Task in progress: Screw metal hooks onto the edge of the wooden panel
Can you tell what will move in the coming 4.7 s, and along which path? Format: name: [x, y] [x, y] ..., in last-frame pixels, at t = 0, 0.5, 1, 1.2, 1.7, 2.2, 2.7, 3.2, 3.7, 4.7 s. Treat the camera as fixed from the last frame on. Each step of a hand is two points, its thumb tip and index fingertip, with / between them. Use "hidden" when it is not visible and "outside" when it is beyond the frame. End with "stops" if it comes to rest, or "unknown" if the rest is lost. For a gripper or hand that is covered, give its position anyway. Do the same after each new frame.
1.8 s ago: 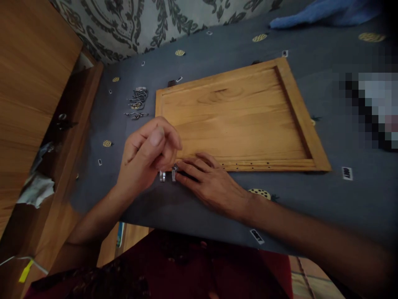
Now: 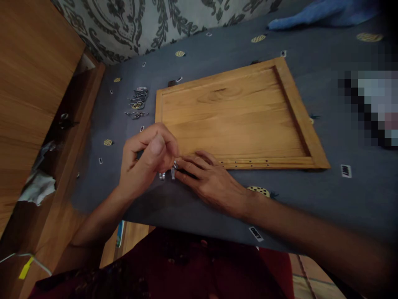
yellow and black screwdriver: [153, 155] [137, 146] [157, 149] [128, 136] [149, 143] [163, 141] [159, 141] [159, 141] [157, 137] [192, 146]
left hand: [162, 140]/[176, 156] [159, 116]/[173, 136] [178, 143]/[172, 170] [141, 109]/[147, 141] [125, 94]/[148, 126] [154, 117]/[155, 124] [176, 193]/[171, 162] [177, 181]/[175, 163] stops
right hand: [184, 181]/[173, 175] [185, 181]/[174, 174] [186, 181]/[173, 177] [188, 182]/[175, 176] [189, 180]/[175, 177] [186, 180]/[175, 176] [186, 181]/[174, 175] [188, 180]/[174, 175] [154, 140]/[153, 128] [184, 155]/[182, 143]

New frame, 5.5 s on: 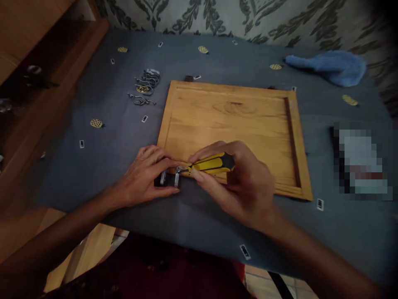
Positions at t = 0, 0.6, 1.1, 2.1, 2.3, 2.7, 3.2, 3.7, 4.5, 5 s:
yellow and black screwdriver: [208, 164] [195, 161] [198, 163] [192, 155] [193, 155] [195, 156] [193, 159] [205, 160] [208, 159] [210, 159]
left hand: [179, 187]/[178, 168] [180, 189]/[180, 168] [194, 185]/[206, 150] [195, 159]/[216, 143] [195, 156]/[217, 143] [199, 158]/[221, 144] [185, 162]/[211, 145] [224, 167]/[220, 167] [226, 138]/[243, 156] [197, 103]/[231, 125]
right hand: [191, 172]/[200, 163] [184, 167]/[195, 176] [182, 175]/[196, 178] [191, 191]/[179, 181] [192, 190]/[178, 181] [191, 187]/[177, 181] stops

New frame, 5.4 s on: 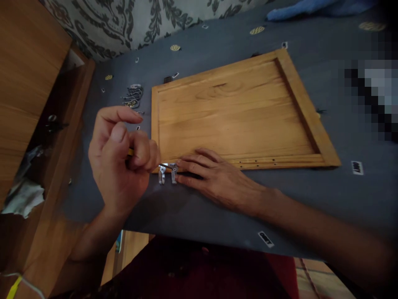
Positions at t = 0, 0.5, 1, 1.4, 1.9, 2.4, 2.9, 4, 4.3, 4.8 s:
yellow and black screwdriver: [137, 155] [149, 159] [155, 165] [153, 164] [151, 166] [124, 158] [136, 160] [168, 184] [153, 170] [152, 166]
left hand: [131, 121]/[146, 127] [144, 126]/[156, 133] [166, 167]/[175, 147] [157, 174]/[159, 157] [163, 170]/[163, 160] [138, 155]/[131, 144] [153, 161]/[148, 152] [185, 185]/[189, 177] [170, 172]/[174, 160] [165, 163]/[163, 151]

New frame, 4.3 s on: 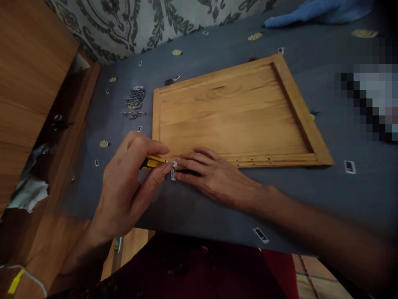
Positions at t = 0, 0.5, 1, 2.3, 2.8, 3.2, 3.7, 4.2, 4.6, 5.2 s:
yellow and black screwdriver: [153, 163] [153, 157] [146, 159] hidden [158, 165] [142, 146] [148, 151] [123, 128] [115, 121] [118, 112]
left hand: [168, 165]/[172, 154] [164, 156]/[162, 145] [159, 155]/[156, 145] unknown
right hand: [185, 181]/[173, 177] [186, 180]/[174, 176] [186, 180]/[175, 177] [185, 181]/[175, 176] [186, 180]/[175, 176] [186, 180]/[175, 176] [186, 180]/[174, 177] [189, 179]/[175, 177] [191, 176]/[178, 172] [193, 173]/[178, 173]

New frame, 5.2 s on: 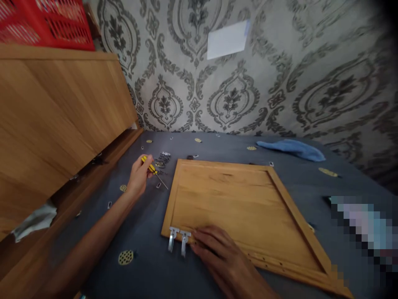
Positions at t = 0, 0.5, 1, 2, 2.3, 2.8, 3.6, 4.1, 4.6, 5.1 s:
yellow and black screwdriver: [153, 170] [170, 179] stops
silver metal hook: hidden hidden hidden [203, 243] [199, 248] [195, 245] stops
left hand: [152, 155]/[153, 153] [167, 181]/[165, 175] [155, 172]/[153, 166] [199, 229]/[204, 224] [194, 268]/[207, 231] [198, 266]/[206, 228] [192, 259]/[205, 224] [192, 260]/[204, 224] [193, 261]/[204, 225] [193, 264]/[204, 221]
right hand: [204, 255]/[189, 248] [204, 254]/[188, 248] [203, 255]/[187, 247] [203, 260]/[200, 272] [198, 265]/[197, 279] [195, 258]/[195, 274] [210, 265]/[196, 248] [211, 263]/[196, 250] stops

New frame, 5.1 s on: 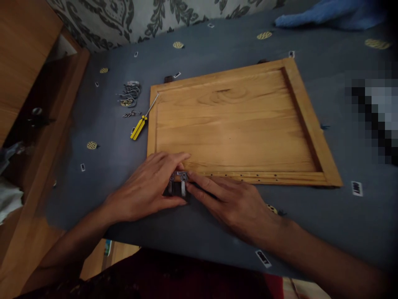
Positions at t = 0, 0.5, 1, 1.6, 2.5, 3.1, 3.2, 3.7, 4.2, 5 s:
small screw: hidden hidden hidden hidden hidden [122, 118] [136, 125] [179, 169] [184, 174] [184, 178]
left hand: [183, 198]/[191, 157] [182, 196]/[189, 157] [182, 194]/[190, 158] [153, 146]/[155, 139] [129, 122]/[125, 115] [125, 119]/[125, 119] [136, 127]/[137, 125] [180, 170]/[179, 170] [184, 173]/[184, 174] [187, 177]/[187, 178]
right hand: [204, 192]/[187, 185] [202, 192]/[186, 186] [204, 193]/[186, 185] [214, 192]/[186, 186] [215, 190]/[185, 185] [211, 190]/[186, 188] [209, 189]/[187, 187] [202, 190]/[186, 186] stops

